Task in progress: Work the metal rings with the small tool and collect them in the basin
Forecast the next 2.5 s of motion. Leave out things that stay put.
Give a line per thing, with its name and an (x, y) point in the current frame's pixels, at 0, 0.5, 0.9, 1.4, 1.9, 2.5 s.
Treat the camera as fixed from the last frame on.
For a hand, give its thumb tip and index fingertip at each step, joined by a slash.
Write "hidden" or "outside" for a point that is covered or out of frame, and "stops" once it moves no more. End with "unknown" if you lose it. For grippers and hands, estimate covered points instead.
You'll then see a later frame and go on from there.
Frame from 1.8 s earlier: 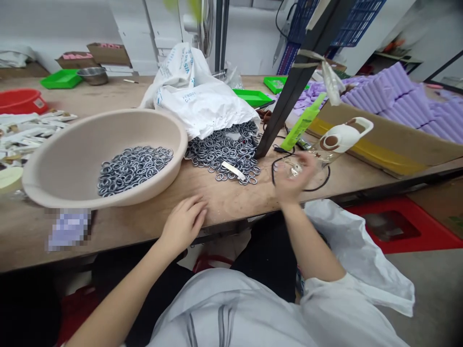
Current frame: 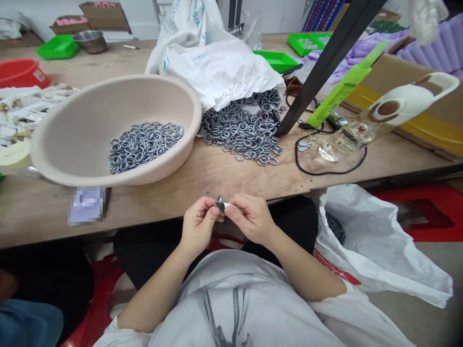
small white-handled blade tool: (227, 206) (222, 202) (220, 197) (231, 167) (227, 195) (216, 200)
handful of metal rings: (219, 200) (212, 199) (211, 201) (210, 203) (217, 202) (209, 198)
left hand: (220, 206)/(219, 211) (213, 206)/(215, 213) (219, 209)/(220, 217) (211, 190)/(212, 190) (216, 193)/(217, 210) (212, 193)/(209, 206)
right hand: (225, 210)/(226, 219) (217, 199)/(226, 205) (211, 197)/(216, 205) (221, 173)/(219, 180) (225, 196)/(224, 202) (213, 203)/(223, 209)

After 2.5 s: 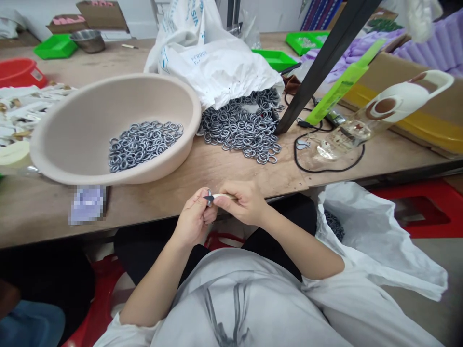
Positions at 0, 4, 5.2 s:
small white-handled blade tool: (216, 198) hidden (236, 184)
handful of metal rings: (209, 196) hidden (221, 195)
heap of metal rings: (242, 127) (235, 141) (236, 130)
left hand: (212, 190)/(209, 204) (229, 128)/(219, 117) (223, 195)/(220, 198)

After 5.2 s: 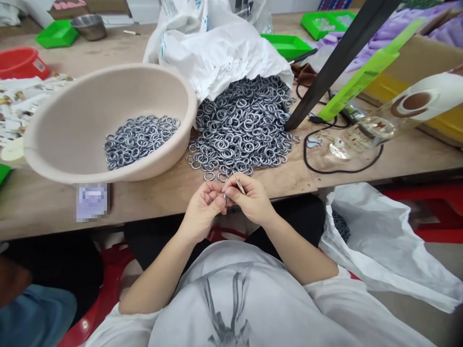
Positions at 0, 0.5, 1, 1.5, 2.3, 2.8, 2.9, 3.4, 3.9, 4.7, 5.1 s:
small white-handled blade tool: (240, 186) (240, 184) (227, 207) (208, 179) (221, 205) (234, 183) (231, 197) (228, 181) (228, 193) (235, 176) (237, 167)
handful of metal rings: (224, 197) (226, 202) (219, 201) (188, 203) (213, 196) (220, 212) (216, 204) (195, 204) (218, 211) (205, 212) (196, 199)
left hand: (227, 198)/(224, 199) (225, 190)/(224, 208) (222, 190)/(218, 206) (188, 196)/(193, 191) (216, 190)/(212, 205) (220, 198)/(216, 217) (217, 200)/(215, 218) (199, 194)/(201, 189) (220, 188)/(218, 205) (213, 195)/(213, 212) (199, 183)/(201, 184)
right hand: (223, 189)/(225, 194) (227, 189)/(227, 196) (217, 213)/(236, 217) (210, 179)/(210, 182) (213, 209)/(226, 213) (222, 194)/(232, 203) (217, 199)/(223, 199) (220, 183)/(222, 188) (215, 196)/(218, 189) (226, 180)/(232, 178) (229, 167)/(230, 168)

